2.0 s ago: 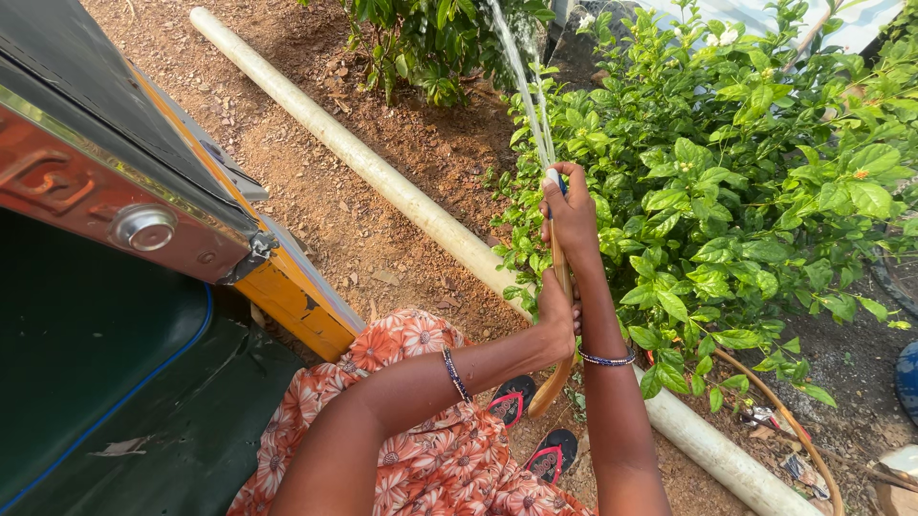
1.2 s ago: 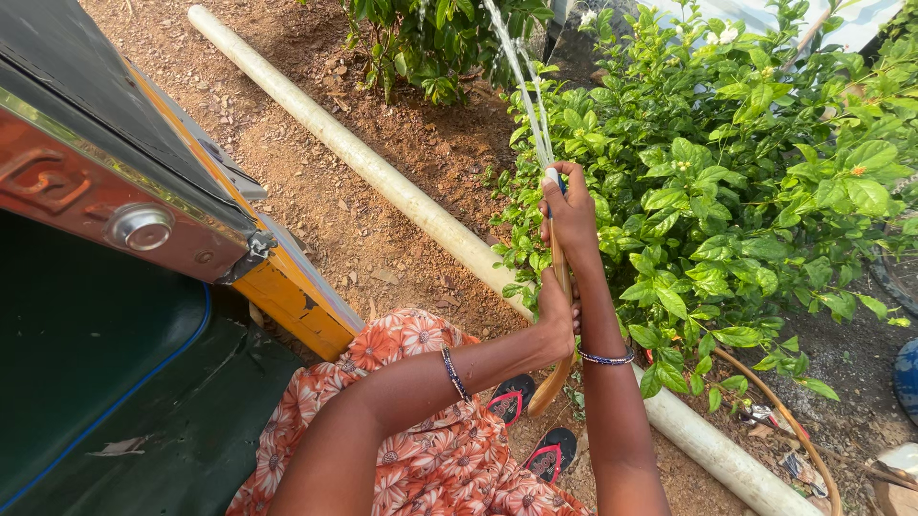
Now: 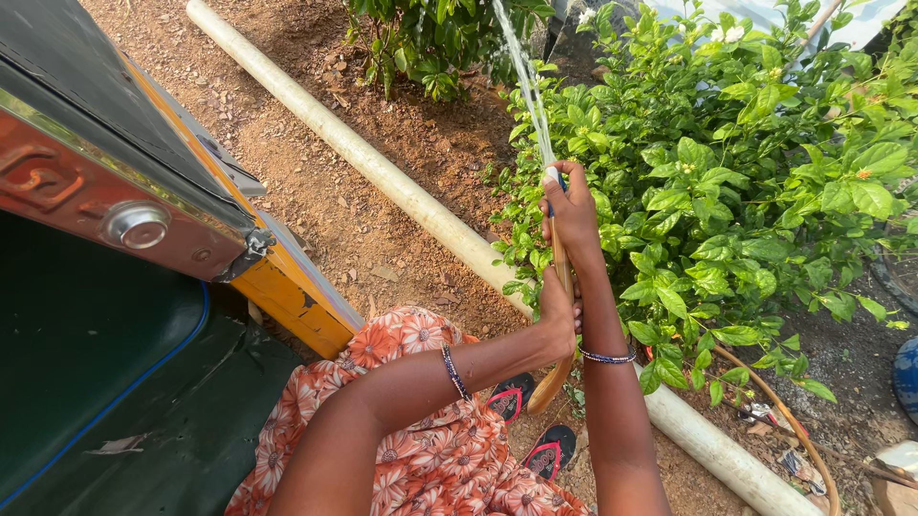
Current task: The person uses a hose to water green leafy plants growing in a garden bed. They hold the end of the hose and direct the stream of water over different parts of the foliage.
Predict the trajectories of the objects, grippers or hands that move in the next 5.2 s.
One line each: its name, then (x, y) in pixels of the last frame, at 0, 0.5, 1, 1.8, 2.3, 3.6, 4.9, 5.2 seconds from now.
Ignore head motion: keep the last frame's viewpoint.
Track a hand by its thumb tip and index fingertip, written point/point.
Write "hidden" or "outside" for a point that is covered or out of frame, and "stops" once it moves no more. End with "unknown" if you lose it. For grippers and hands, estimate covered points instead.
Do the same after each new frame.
right hand: (547, 176)/(549, 171) (545, 177)/(548, 173) (544, 177)/(546, 174) (542, 179)/(543, 175) (540, 179)/(542, 177) (535, 186)/(538, 181) (518, 197)/(519, 192) (518, 196)/(519, 193)

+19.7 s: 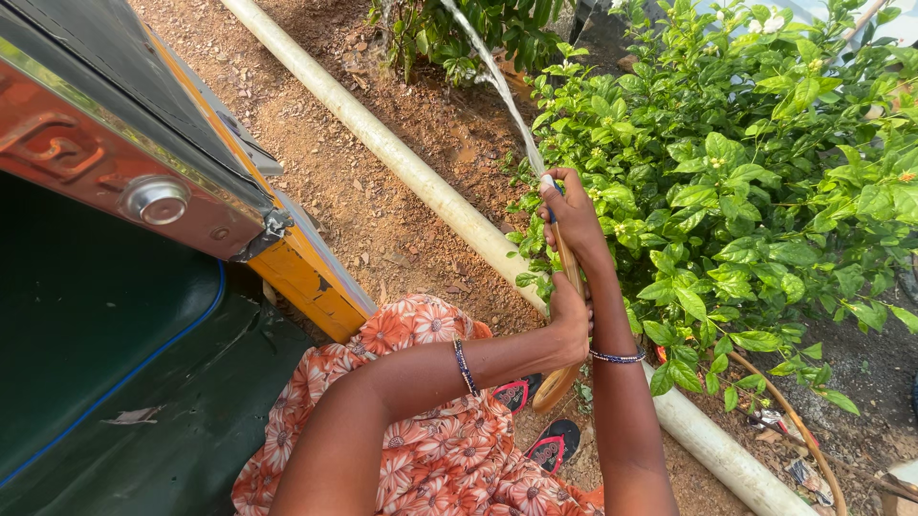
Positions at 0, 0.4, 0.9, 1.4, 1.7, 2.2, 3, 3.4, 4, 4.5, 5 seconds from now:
right hand: (542, 185)/(544, 180) (543, 183)/(544, 180) (548, 181)/(549, 175) (556, 173)/(555, 168) (556, 172)/(555, 167) (557, 171)/(556, 165) (556, 172)/(555, 166) stops

